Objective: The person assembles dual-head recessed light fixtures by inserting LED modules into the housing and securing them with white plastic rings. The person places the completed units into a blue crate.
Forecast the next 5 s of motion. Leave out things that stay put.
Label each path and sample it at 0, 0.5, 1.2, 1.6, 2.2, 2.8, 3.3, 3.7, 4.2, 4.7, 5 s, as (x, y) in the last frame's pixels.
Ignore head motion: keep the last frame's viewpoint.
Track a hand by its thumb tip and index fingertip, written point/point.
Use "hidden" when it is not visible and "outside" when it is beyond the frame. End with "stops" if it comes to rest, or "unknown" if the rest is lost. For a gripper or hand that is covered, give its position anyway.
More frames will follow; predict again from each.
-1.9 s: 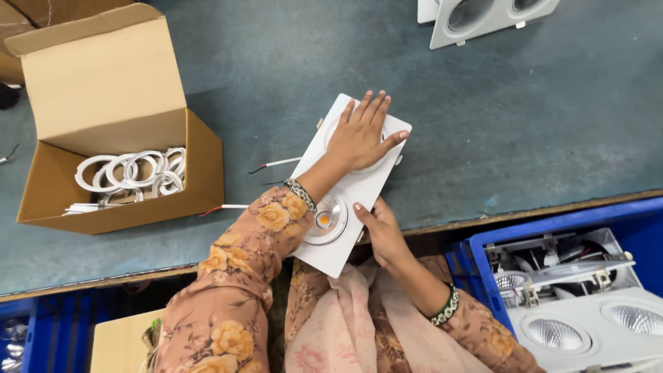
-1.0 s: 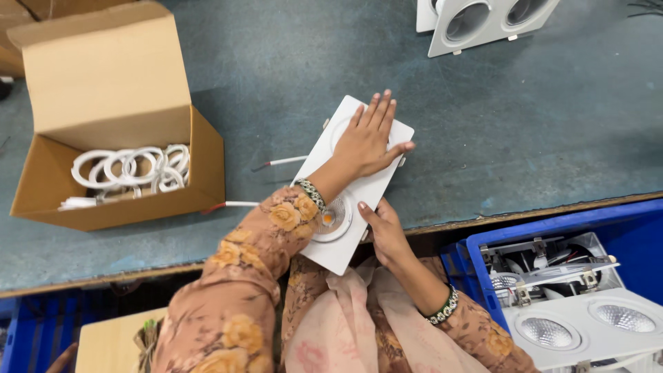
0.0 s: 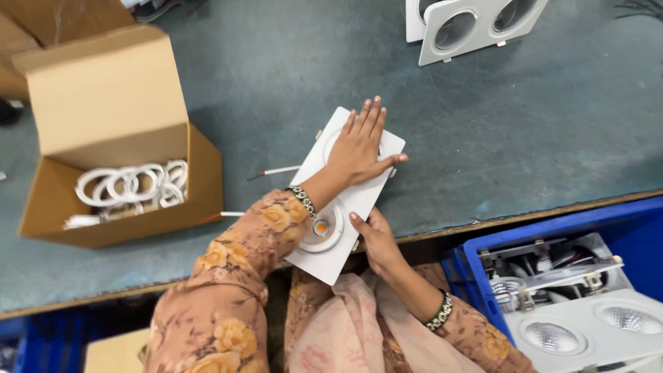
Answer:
white dual-head light fixture: (338, 196) (334, 192) (329, 192) (328, 187) (341, 192) (376, 176) (376, 180) (382, 175) (369, 175) (368, 166) (363, 170)
white plastic ring: hidden (354, 150) (350, 149) (346, 146) (338, 148) (342, 146) (341, 147) (344, 150) (339, 140) (351, 136) (341, 140)
silver faceted reflector cup: hidden (357, 151) hidden hidden (345, 147) (340, 144) (347, 145) stops
left hand: (406, 157)/(381, 104) (369, 180)/(362, 117) (360, 171)/(367, 129) (363, 162)/(361, 128) (351, 176)/(350, 126) (358, 165)/(337, 125) (360, 169)/(335, 128) (350, 147)/(334, 135) (335, 130)/(331, 122) (367, 162)/(340, 122) (356, 156)/(336, 118)
right hand: (349, 211)/(346, 200) (350, 209)/(346, 201) (351, 208)/(347, 201) (347, 203)/(343, 196) (368, 195)/(360, 194) (382, 158)/(396, 142) (362, 142)/(364, 116) (372, 136)/(374, 111) (363, 138)/(366, 111) stops

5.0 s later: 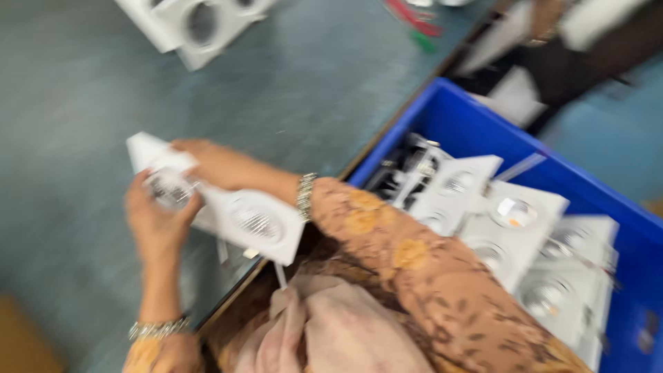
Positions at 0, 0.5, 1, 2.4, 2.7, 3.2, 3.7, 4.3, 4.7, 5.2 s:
white dual-head light fixture: (215, 202) (235, 198) (231, 199) (216, 213) (215, 216) (216, 213) (216, 211) (219, 206) stops
white plastic ring: (167, 189) (133, 252) (124, 262) stops
silver faceted reflector cup: (170, 189) (170, 189) (170, 189) (174, 198) (173, 200) (172, 203) (157, 205) (230, 292) (262, 265) (250, 272)
clear round lens: hidden hidden hidden hidden hidden hidden hidden (215, 283) (206, 277) (211, 296)
left hand: (195, 195)/(146, 170) (161, 255)/(108, 234) (236, 269)/(192, 239) (167, 194)/(158, 199) (162, 196)/(149, 201) (159, 193)/(147, 195) (144, 200)/(138, 202) (215, 261)/(202, 258) (166, 279)/(186, 238) (240, 308)/(199, 260)
right hand: (189, 174)/(175, 143) (195, 170)/(201, 137) (193, 175)/(205, 145) (220, 212)/(204, 168) (218, 214)/(201, 170) (222, 212)/(203, 171) (224, 211)/(206, 168) (250, 257)/(224, 235) (285, 232)/(253, 226) (275, 265)/(256, 227)

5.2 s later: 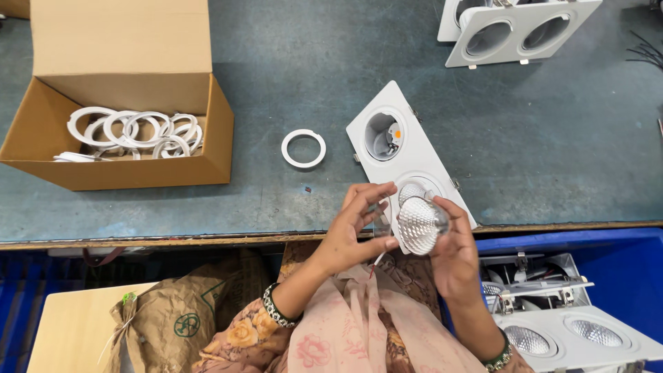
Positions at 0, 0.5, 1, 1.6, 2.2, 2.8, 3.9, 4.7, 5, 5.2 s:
silver faceted reflector cup: (422, 225) (418, 226) (417, 228) (413, 232) (406, 234) (413, 233) (410, 239) (430, 235) (420, 244) (392, 234)
clear round lens: (381, 216) (407, 226) (406, 228) (404, 231) (400, 234) (413, 233) hidden hidden hidden hidden
left hand: (395, 241)/(393, 185) (414, 267)/(415, 202) (414, 272)/(416, 210) (410, 272)/(415, 215) (407, 271)/(417, 216) (405, 259)/(403, 191) (407, 260)/(416, 218) (429, 249)/(432, 224) (412, 238)/(417, 224) (381, 217)/(388, 211)
right hand: (443, 236)/(437, 198) (427, 248)/(431, 203) (423, 253)/(429, 207) (422, 256)/(425, 208) (420, 256)/(420, 211) (412, 236)/(421, 210) (414, 256)/(422, 245) (456, 241)/(441, 222) (447, 242)/(429, 222) (416, 249)/(403, 225)

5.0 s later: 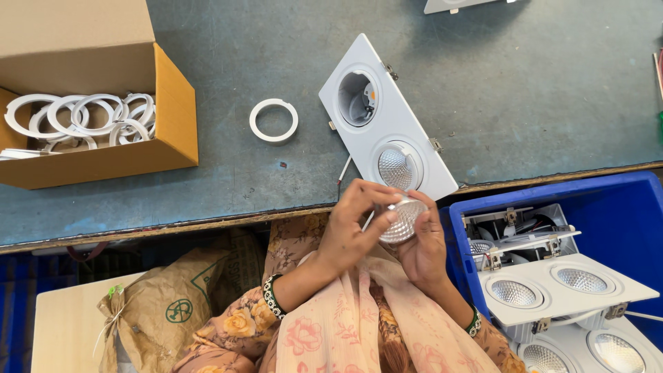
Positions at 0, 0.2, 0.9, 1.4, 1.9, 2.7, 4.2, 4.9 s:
white dual-head light fixture: (382, 130) (382, 130) (382, 130) (376, 136) (370, 158) hidden (371, 175) (371, 175)
silver faceted reflector cup: (400, 220) (371, 211) (351, 215) (306, 196) (305, 136) (358, 122) (364, 130) (366, 127)
left hand: (389, 216)/(394, 200) (357, 195)/(364, 188) (360, 248)/(353, 186) (316, 219)/(291, 172) (311, 169)/(289, 110) (355, 150)/(367, 107) (352, 139)/(368, 108) (357, 129)/(374, 111)
right hand: (428, 215)/(410, 194) (397, 225)/(384, 200) (370, 226)/(370, 199) (392, 123)/(408, 99) (404, 145)/(390, 151) unknown

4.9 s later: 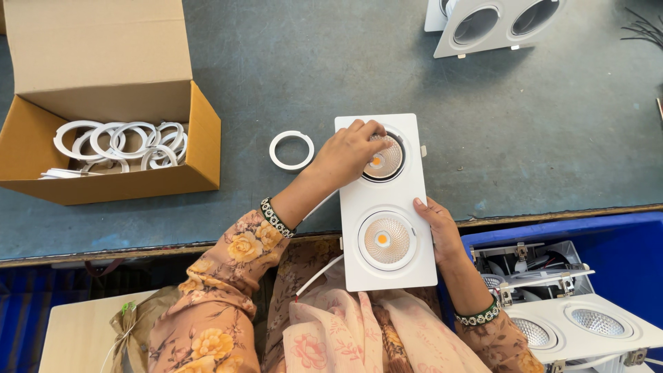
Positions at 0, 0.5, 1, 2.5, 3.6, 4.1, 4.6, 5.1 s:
white dual-head light fixture: (384, 201) (384, 200) (387, 198) (378, 195) (378, 193) (380, 185) (374, 184) (380, 200)
silver faceted reflector cup: (381, 156) (381, 156) (381, 153) (351, 124) (348, 115) (289, 145) (291, 140) (370, 152)
left hand: (373, 158)/(389, 143) (371, 170)/(392, 149) (375, 176)/(387, 145) (338, 154)/(354, 140) (356, 149)/(358, 142) (267, 130)/(276, 124) (280, 134)/(282, 132) (385, 173)/(366, 127)
right hand: (418, 201)/(404, 200) (416, 200)/(402, 196) (417, 198)/(404, 193) (407, 194)/(395, 191) (409, 192)/(398, 189) (376, 181)/(374, 177) (409, 189)/(405, 185) (412, 200)/(400, 194)

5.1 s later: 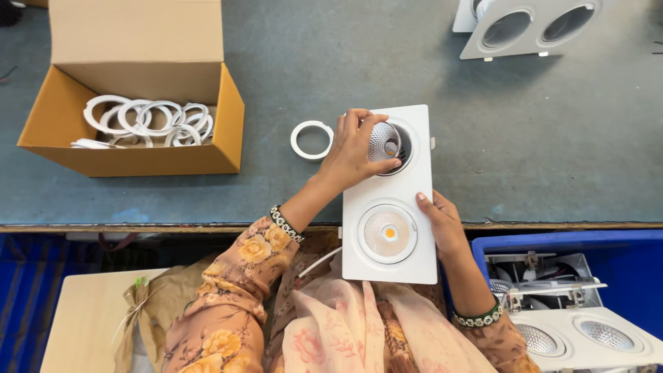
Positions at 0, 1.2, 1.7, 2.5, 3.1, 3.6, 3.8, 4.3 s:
silver faceted reflector cup: (382, 143) (393, 154) stops
left hand: (395, 165)/(381, 117) (388, 183)/(404, 143) (387, 176)/(400, 139) (385, 166)/(397, 142) (386, 167)/(400, 140) (385, 157)/(397, 136) (390, 167)/(396, 136) (392, 173)/(399, 136)

